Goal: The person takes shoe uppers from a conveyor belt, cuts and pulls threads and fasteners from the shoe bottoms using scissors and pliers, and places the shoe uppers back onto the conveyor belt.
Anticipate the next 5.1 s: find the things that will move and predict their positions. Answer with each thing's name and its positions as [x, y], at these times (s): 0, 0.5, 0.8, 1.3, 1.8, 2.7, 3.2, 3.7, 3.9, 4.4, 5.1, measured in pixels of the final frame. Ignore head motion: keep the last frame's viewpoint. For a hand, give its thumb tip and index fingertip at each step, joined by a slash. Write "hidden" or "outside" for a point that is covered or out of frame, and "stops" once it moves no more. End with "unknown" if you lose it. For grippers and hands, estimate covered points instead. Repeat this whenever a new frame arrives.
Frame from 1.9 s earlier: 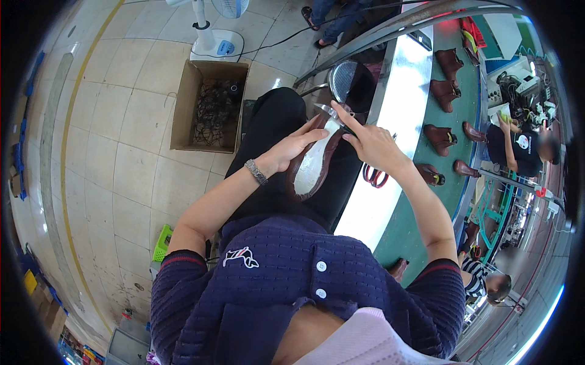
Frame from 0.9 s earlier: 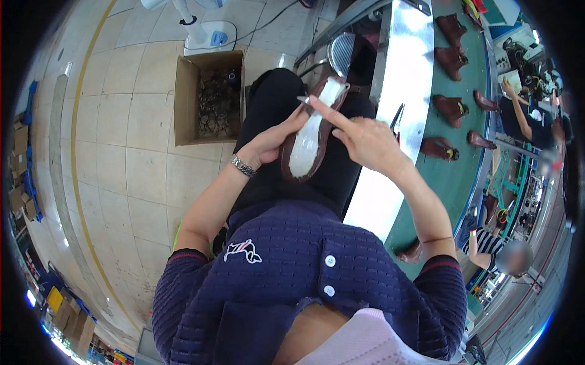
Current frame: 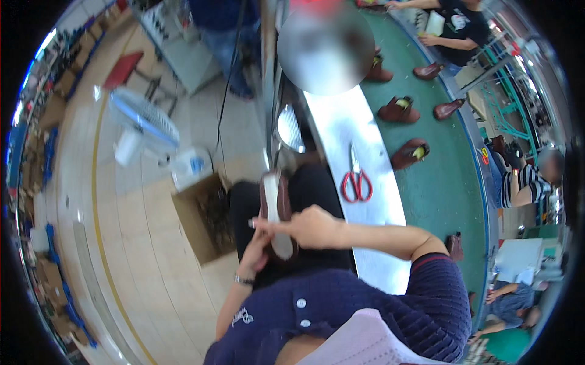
brown leather ankle boot: [277, 212] [272, 216] [284, 211] [361, 138] [356, 158] [437, 215] stops
green-handled pliers: [267, 225] [298, 198] [379, 199] [384, 198] [389, 205] stops
left hand: [270, 231]/[266, 216] [267, 212]/[263, 199] [284, 221]/[265, 184] [342, 177]/[326, 107] [348, 201]/[333, 165] [327, 236]/[328, 234] [342, 245]/[343, 241] [344, 244]/[345, 246] [334, 208]/[342, 206] [354, 191]/[364, 191] [349, 178]/[358, 178]
right hand: [297, 232]/[258, 219] [309, 224]/[297, 197] [369, 217]/[379, 196] [376, 217]/[384, 198] [342, 217]/[364, 171] [408, 221]/[429, 212] [332, 195]/[341, 178] [329, 198]/[334, 186] [318, 203]/[323, 185] [330, 195]/[337, 180] [333, 201]/[346, 184]

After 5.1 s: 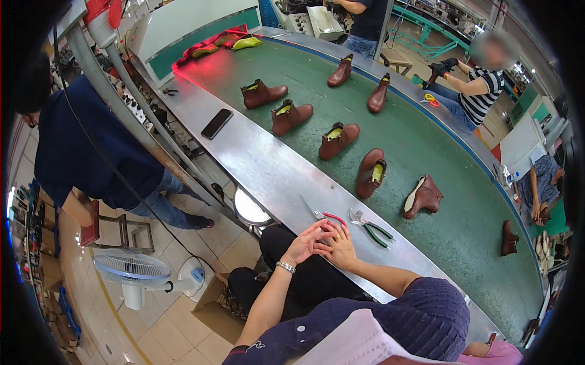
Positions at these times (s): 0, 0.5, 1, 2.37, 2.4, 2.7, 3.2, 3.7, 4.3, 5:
left hand: [317, 229]/[326, 221] [319, 230]/[329, 222] [302, 231]/[312, 220] [310, 234]/[319, 218] [309, 235]/[318, 218] [297, 269]/[309, 253] [284, 271]/[290, 264] [283, 271]/[289, 265] [276, 273]/[281, 266] [273, 276]/[277, 269]
right hand: [320, 252]/[321, 232] [316, 250]/[315, 232] [317, 249]/[316, 239] [320, 246]/[315, 239] [320, 246]/[315, 239] [320, 246]/[315, 241] [278, 294]/[275, 291] stops

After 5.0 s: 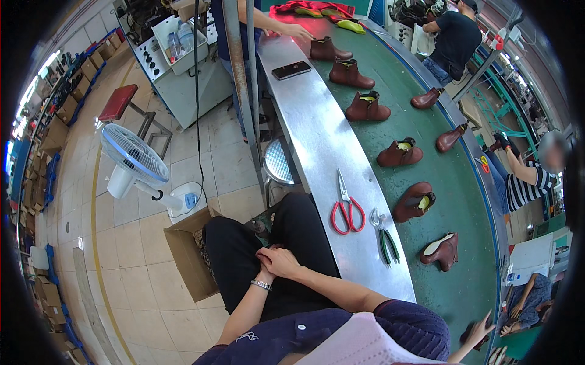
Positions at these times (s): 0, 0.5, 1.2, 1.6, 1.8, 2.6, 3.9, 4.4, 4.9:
brown leather ankle boot: [414, 202] [414, 202] [414, 202] [414, 202] [414, 202] [419, 214] [344, 159] [346, 150] [343, 142]
left hand: [265, 241]/[272, 237] [260, 243]/[267, 238] [267, 249]/[274, 253] [260, 249]/[267, 252] [265, 246]/[272, 248] [270, 250]/[277, 254] [346, 194]/[346, 156] [344, 184]/[342, 144] [341, 171]/[341, 134]
right hand: [259, 258]/[258, 254] [259, 257]/[258, 254] [248, 254]/[250, 252] [244, 260]/[246, 259] [246, 261]/[247, 259] [415, 227]/[422, 227] [355, 125]/[361, 143] [366, 130]/[364, 122] [351, 171]/[361, 140]

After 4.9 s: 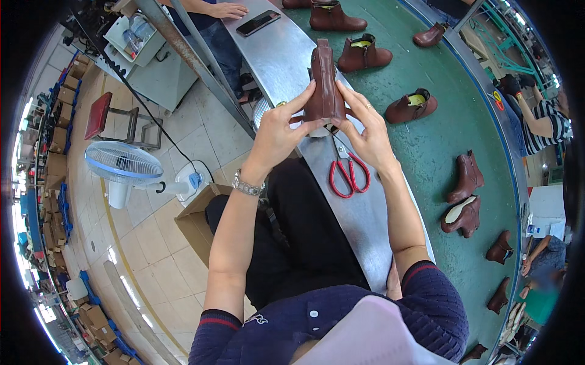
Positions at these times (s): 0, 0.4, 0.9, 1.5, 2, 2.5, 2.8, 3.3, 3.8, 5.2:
brown leather ankle boot: [324, 89] [321, 91] [241, 186] [256, 239] [276, 230] [281, 231] [282, 232] [280, 231] [282, 227] [260, 230]
green-handled pliers: [395, 195] [395, 195] [395, 195] [399, 193] [291, 219] [277, 205] [275, 203] [277, 204] [248, 170] [273, 180]
left hand: [323, 125]/[315, 82] [333, 135]/[311, 83] [218, 211]/[217, 190] [253, 235]/[244, 223] [259, 213]/[242, 195] [253, 189]/[260, 176] [253, 190]/[259, 177] [250, 190]/[253, 176] [252, 186]/[252, 174] [268, 242]/[256, 210]
right hand: [337, 123]/[340, 85] [338, 116]/[343, 86] [385, 158]/[385, 148] [401, 190]/[403, 177] [303, 223]/[292, 197] [283, 207]/[285, 184] [288, 218]/[282, 186] [293, 218]/[285, 185] [284, 191]/[258, 156] [285, 194]/[268, 155]

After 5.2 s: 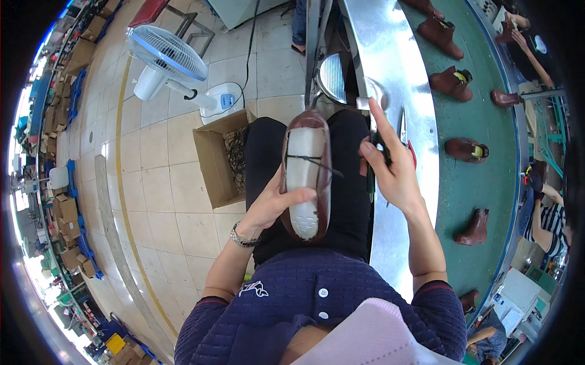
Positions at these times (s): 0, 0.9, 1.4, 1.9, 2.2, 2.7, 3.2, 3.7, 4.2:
brown leather ankle boot: [306, 176] [342, 121] [270, 171] [276, 167] [290, 174] [310, 182] [310, 176] [293, 176] [345, 115]
green-handled pliers: [376, 137] [403, 169] [424, 205] [418, 213] stops
red-handled scissors: [407, 141] [407, 141] [407, 141] [395, 149] [397, 157] [334, 228] [336, 226] [393, 176] [394, 148]
left hand: [317, 191]/[307, 154] [342, 168]/[336, 92] [234, 170]/[255, 146] [254, 148]/[273, 146] [279, 163]/[284, 156] [298, 172]/[288, 154] [298, 170]/[282, 146] [277, 150]/[275, 143] [162, 146]/[154, 136]
right hand: [361, 153]/[363, 111] [373, 183]/[417, 146] [399, 211]/[415, 197] [381, 154]/[391, 149] [393, 165]/[394, 159] [377, 231]/[335, 242] [345, 228]/[344, 251] [386, 181]/[402, 177] [388, 165]/[402, 156]

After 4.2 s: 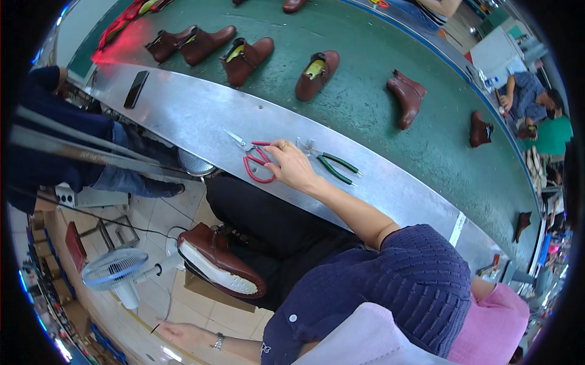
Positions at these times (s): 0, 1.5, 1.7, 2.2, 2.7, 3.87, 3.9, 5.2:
left hand: [163, 324]/[157, 324] [236, 161]/[232, 151] [217, 158]/[211, 150] [218, 166]/[213, 168] [216, 167]/[205, 161] [217, 170]/[208, 169] stops
right hand: [268, 167]/[267, 149] [293, 160]/[290, 140] [291, 159]/[287, 139] [290, 157]/[286, 138] [290, 157]/[286, 139] [287, 156]/[285, 138] stops

